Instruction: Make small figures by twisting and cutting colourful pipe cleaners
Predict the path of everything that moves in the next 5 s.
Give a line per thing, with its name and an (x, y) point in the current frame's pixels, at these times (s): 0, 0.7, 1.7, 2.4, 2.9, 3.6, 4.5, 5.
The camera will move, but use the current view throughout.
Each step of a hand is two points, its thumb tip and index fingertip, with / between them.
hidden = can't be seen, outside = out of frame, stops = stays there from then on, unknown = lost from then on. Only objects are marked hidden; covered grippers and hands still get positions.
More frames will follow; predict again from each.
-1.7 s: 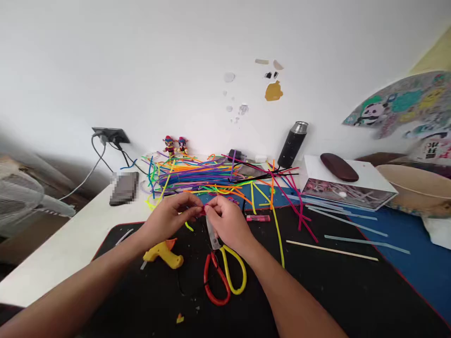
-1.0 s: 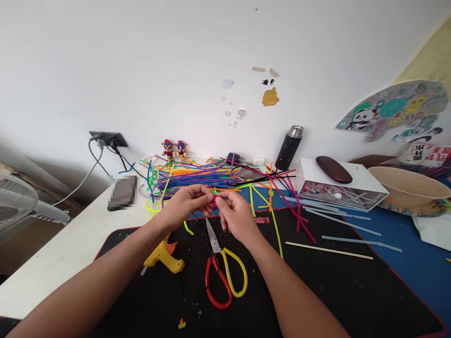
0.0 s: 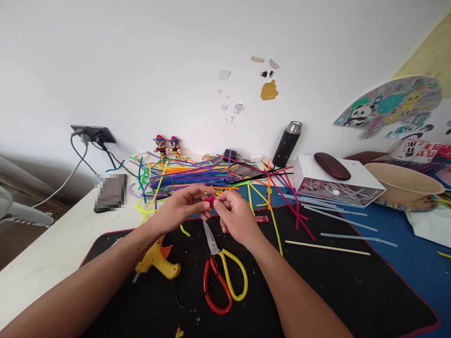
small magenta pipe cleaner piece: (210, 201) (208, 207) (205, 205) (207, 207) (206, 210) (204, 210) stops
left hand: (213, 204)/(214, 196) (210, 210)/(209, 209) (208, 205)/(205, 205) (207, 210)/(204, 212) (207, 209)/(206, 212) (207, 207)/(205, 208) (204, 215)/(202, 216) (205, 214)/(203, 216)
right hand: (213, 202)/(215, 205) (208, 209)/(209, 213) (205, 207)/(206, 212) (206, 212)/(209, 215) (206, 211)/(209, 215) (204, 207)/(211, 213) (203, 210)/(209, 216) (202, 211)/(209, 214)

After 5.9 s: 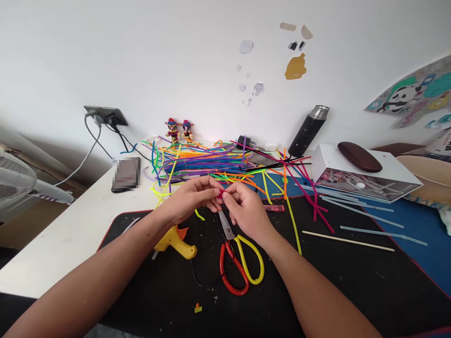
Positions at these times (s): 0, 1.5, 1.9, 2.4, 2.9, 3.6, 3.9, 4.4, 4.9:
left hand: (225, 192)/(222, 192) (223, 197)/(225, 194) (220, 195)/(223, 197) (221, 198)/(222, 200) (227, 195)/(224, 195) (224, 189)/(219, 191) (224, 189)/(220, 193) (223, 191)/(219, 194) (217, 181)/(218, 187)

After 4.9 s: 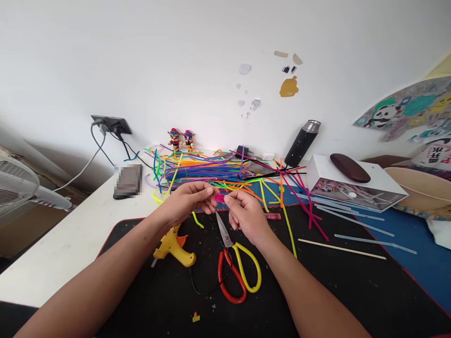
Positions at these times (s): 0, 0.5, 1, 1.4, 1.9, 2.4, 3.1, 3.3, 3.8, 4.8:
left hand: (217, 190)/(218, 195) (220, 194)/(219, 198) (219, 197)/(219, 200) (220, 198)/(220, 200) (221, 200)/(222, 198) (223, 202)/(222, 201) (227, 203)/(221, 203) (225, 203)/(220, 203) (221, 201)/(222, 199) (229, 204)/(224, 204)

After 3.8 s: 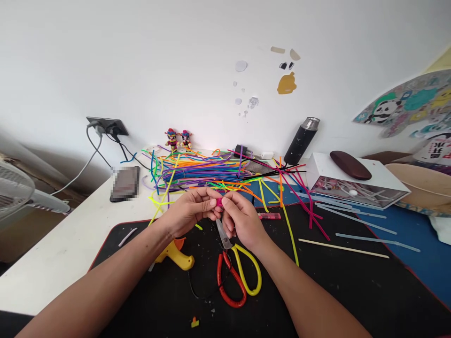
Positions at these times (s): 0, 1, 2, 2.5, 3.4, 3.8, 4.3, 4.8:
small magenta pipe cleaner piece: (219, 202) (216, 200) (216, 202) (211, 202) (211, 205) (219, 203) (226, 206) (225, 207)
left hand: (219, 203)/(220, 200) (227, 206)/(222, 205) (223, 201)/(213, 209) (222, 206)/(220, 203) (218, 202)/(212, 206) (216, 202)/(211, 203) (222, 203)/(219, 206) (219, 195)/(216, 197)
right hand: (222, 197)/(224, 208) (222, 197)/(223, 209) (216, 201)/(219, 213) (219, 198)/(221, 210) (216, 201)/(218, 212) (237, 185)/(233, 193) (237, 186)/(231, 195) (235, 187)/(229, 197)

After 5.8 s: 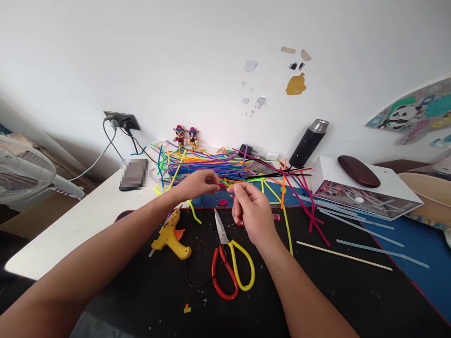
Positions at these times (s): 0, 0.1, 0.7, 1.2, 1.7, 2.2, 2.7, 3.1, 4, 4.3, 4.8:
small magenta pipe cleaner piece: (222, 185) (220, 180) (223, 188) (227, 192) (222, 195) (221, 197) (223, 195) (224, 195) (223, 193) stops
left hand: (221, 188)/(218, 187) (221, 184)/(216, 182) (226, 192)/(221, 190) (229, 193)/(225, 192) (226, 199)/(223, 198) (224, 195)/(221, 197) (226, 200)/(223, 199) (224, 197)/(221, 199) (224, 196)/(221, 194) (225, 196)/(225, 193) (225, 196)/(225, 193)
right hand: (234, 183)/(229, 192) (234, 182)/(228, 192) (226, 188)/(225, 194) (226, 193)/(223, 199) (223, 198)/(220, 203) (224, 199)/(220, 205) (225, 197)/(220, 204) (225, 197)/(218, 203) (223, 194)/(220, 205) stops

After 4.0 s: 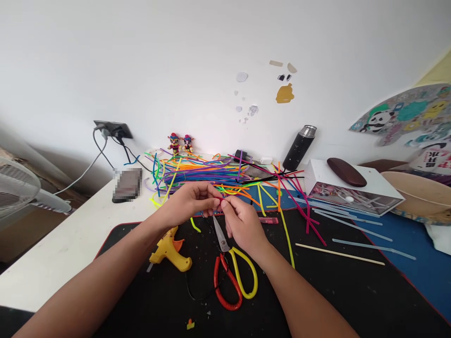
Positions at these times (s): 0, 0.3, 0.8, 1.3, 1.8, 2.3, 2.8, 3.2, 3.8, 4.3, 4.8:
small magenta pipe cleaner piece: (222, 200) (222, 198) (221, 198) (222, 201) (221, 199) (222, 199) (223, 201) (220, 198) (216, 190) (222, 201) (222, 202)
left hand: (223, 203)/(219, 202) (225, 203)/(223, 200) (225, 203)/(224, 200) (222, 202)/(223, 202) (226, 199)/(220, 205) (224, 203)/(225, 201) (223, 207)/(221, 205) (220, 197)/(220, 197) (218, 194)/(214, 192) (219, 200)/(217, 202) (220, 199)/(218, 203)
right hand: (222, 201)/(219, 212) (224, 198)/(222, 210) (222, 198)/(221, 211) (222, 198)/(220, 212) (222, 201)/(219, 214) (223, 199)/(221, 213) (220, 202)/(220, 216) (222, 200)/(218, 211) (235, 189)/(229, 201) stops

